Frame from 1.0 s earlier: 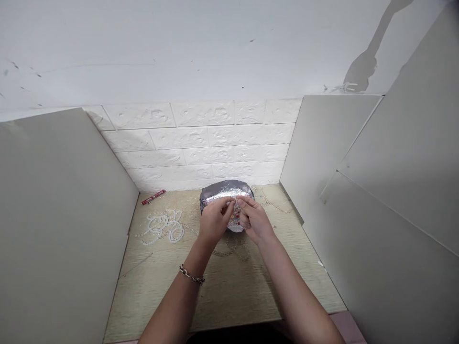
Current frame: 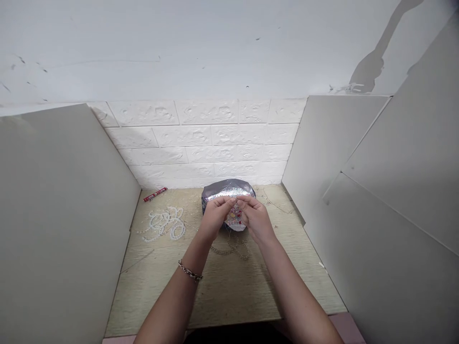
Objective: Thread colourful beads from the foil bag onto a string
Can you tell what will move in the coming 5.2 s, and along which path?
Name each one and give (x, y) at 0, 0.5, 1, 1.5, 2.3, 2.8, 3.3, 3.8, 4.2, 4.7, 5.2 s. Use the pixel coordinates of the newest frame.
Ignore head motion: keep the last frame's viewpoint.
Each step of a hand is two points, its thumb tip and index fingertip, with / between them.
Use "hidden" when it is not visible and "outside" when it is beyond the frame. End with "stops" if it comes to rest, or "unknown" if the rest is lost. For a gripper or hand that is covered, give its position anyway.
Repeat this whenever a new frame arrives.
thin beading needle: (236, 198) (237, 200) (236, 193) (278, 73) (227, 121) (235, 200) (229, 199) (241, 201) (240, 201) (237, 202) (232, 200)
left hand: (236, 199)/(236, 207) (235, 200)/(231, 210) (235, 199)/(231, 208) (238, 205)/(234, 211) (222, 195)/(230, 195) (237, 201)/(235, 210) (229, 195)/(230, 201) (239, 213)/(243, 212) (238, 212)/(241, 214) (239, 206)/(238, 211) (232, 199)/(225, 208)
right hand: (239, 201)/(237, 199) (241, 203)/(235, 200) (239, 191)/(235, 195) (288, 58)/(284, 65) (229, 113)/(225, 124) (236, 198)/(236, 202) (246, 199)/(242, 199) (249, 196)/(237, 194) (243, 197)/(233, 198) (241, 201)/(239, 200) (235, 203)/(230, 199)

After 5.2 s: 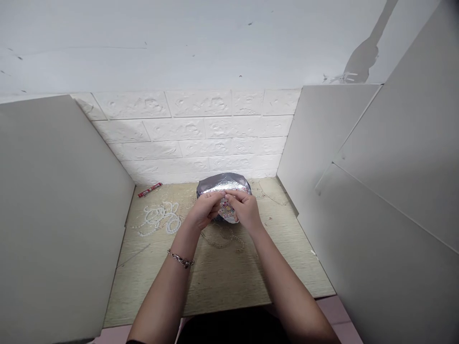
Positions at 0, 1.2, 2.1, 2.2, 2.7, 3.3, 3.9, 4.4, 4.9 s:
left hand: (226, 192)/(219, 201) (224, 191)/(226, 200) (228, 195)/(231, 193) (228, 195)/(231, 193) (228, 196)/(231, 193) (228, 196)/(232, 193) (228, 192)/(233, 199) (227, 192)/(232, 199) (228, 196)/(222, 208)

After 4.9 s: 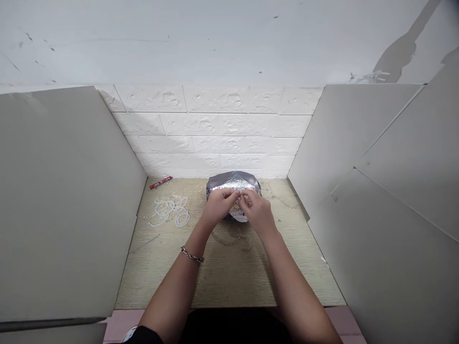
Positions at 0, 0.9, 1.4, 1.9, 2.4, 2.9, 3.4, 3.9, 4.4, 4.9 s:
left hand: (239, 193)/(232, 205) (241, 190)/(240, 201) (236, 190)/(240, 198) (240, 191)/(243, 199) (242, 191)/(244, 198) (244, 193)/(239, 199) (243, 191)/(246, 197) (244, 191)/(248, 190) stops
right hand: (243, 199)/(239, 196) (243, 197)/(237, 193) (244, 195)/(239, 193) (245, 195)/(239, 193) (245, 196)/(239, 194) (245, 195)/(240, 194) (252, 187)/(246, 191) (251, 188)/(245, 189) (251, 189)/(244, 189) (250, 189)/(242, 188)

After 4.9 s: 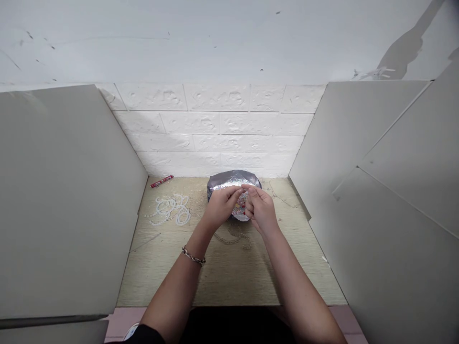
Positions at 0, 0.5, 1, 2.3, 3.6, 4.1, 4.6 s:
left hand: (243, 191)/(249, 190) (243, 192)/(248, 194) (244, 191)/(247, 199) (240, 190)/(241, 200) (243, 197)/(243, 197) stops

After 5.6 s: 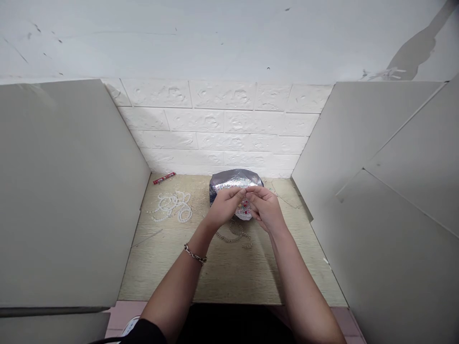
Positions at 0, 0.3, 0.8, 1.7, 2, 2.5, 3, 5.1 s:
thin beading needle: (247, 190) (244, 187) (246, 189) (245, 188) (246, 189) (246, 190) (241, 183) outside
left hand: (247, 190)/(246, 203) (247, 188)/(242, 201) (245, 188)/(240, 200) (247, 189)/(245, 197) (247, 187)/(244, 196) (245, 189)/(240, 198) (240, 184)/(239, 194) (251, 199)/(257, 210)
right hand: (248, 194)/(247, 192) (247, 194)/(244, 189) (250, 192)/(245, 189) (249, 192)/(245, 190) (248, 193)/(245, 191) (248, 192)/(248, 195) (245, 185)/(241, 184) outside

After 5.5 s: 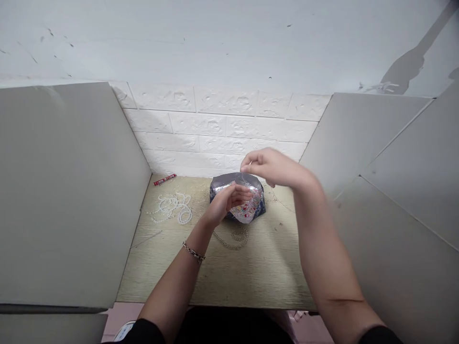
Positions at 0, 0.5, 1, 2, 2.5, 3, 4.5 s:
thin beading needle: (246, 167) (249, 186) (250, 186) (253, 185) (249, 186) (246, 187) (248, 183)
left hand: (236, 183)/(248, 192) (233, 184)/(230, 193) (234, 188)/(235, 200) stops
right hand: (245, 171)/(247, 173) (252, 193)/(249, 193) (251, 198)/(250, 195) (252, 179)/(254, 186) (252, 199)/(250, 199) (248, 188)/(248, 193) (249, 180)/(247, 187)

